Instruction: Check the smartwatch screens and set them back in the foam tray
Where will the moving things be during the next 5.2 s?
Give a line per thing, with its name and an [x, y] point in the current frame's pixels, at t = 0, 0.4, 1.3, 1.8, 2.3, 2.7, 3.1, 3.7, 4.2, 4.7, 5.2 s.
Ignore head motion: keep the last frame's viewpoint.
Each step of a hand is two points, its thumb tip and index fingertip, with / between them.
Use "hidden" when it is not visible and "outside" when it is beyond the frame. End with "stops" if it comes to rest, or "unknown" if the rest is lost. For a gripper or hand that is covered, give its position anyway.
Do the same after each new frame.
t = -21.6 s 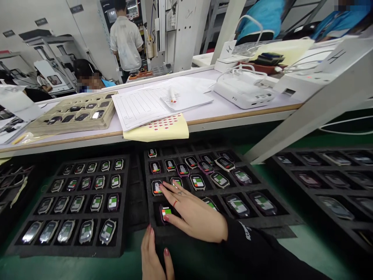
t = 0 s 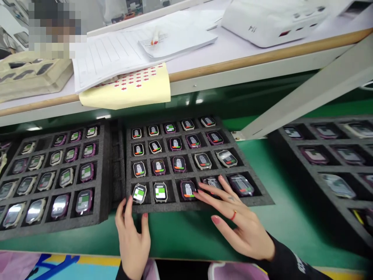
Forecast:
left hand: [141, 212]/[130, 196] [141, 211]/[127, 195] [143, 210]/[126, 193] [142, 210]/[124, 193] [143, 209]/[121, 194] [142, 208]/[121, 194] [142, 208]/[122, 194] [141, 208]/[123, 195] [141, 208]/[126, 195] [140, 210]/[126, 197] [138, 211]/[128, 198]
right hand: [214, 212]/[199, 193] [215, 211]/[202, 194] [281, 209]/[274, 187] [288, 202]/[273, 182] [271, 183]/[249, 167] [248, 170]/[238, 151] [245, 170]/[233, 153] [225, 175]/[210, 159] [198, 179]/[185, 160] [172, 187]/[161, 165] [161, 185]/[151, 163]

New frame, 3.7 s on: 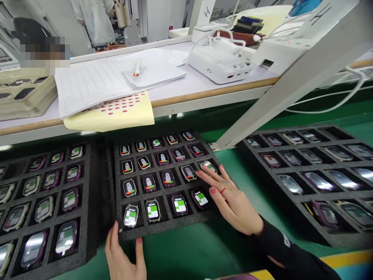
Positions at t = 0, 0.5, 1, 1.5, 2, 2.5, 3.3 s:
left hand: [134, 233]/[113, 220] [133, 234]/[116, 221] [133, 236]/[117, 223] [131, 238]/[119, 224] [130, 240]/[120, 224] [130, 239]/[122, 223] [130, 240]/[127, 223]
right hand: [209, 187]/[195, 173] [187, 194]/[173, 177] [164, 206]/[151, 184] [153, 205]/[141, 183] [133, 219]/[124, 188] [150, 186]/[147, 184] [146, 182]/[145, 186]

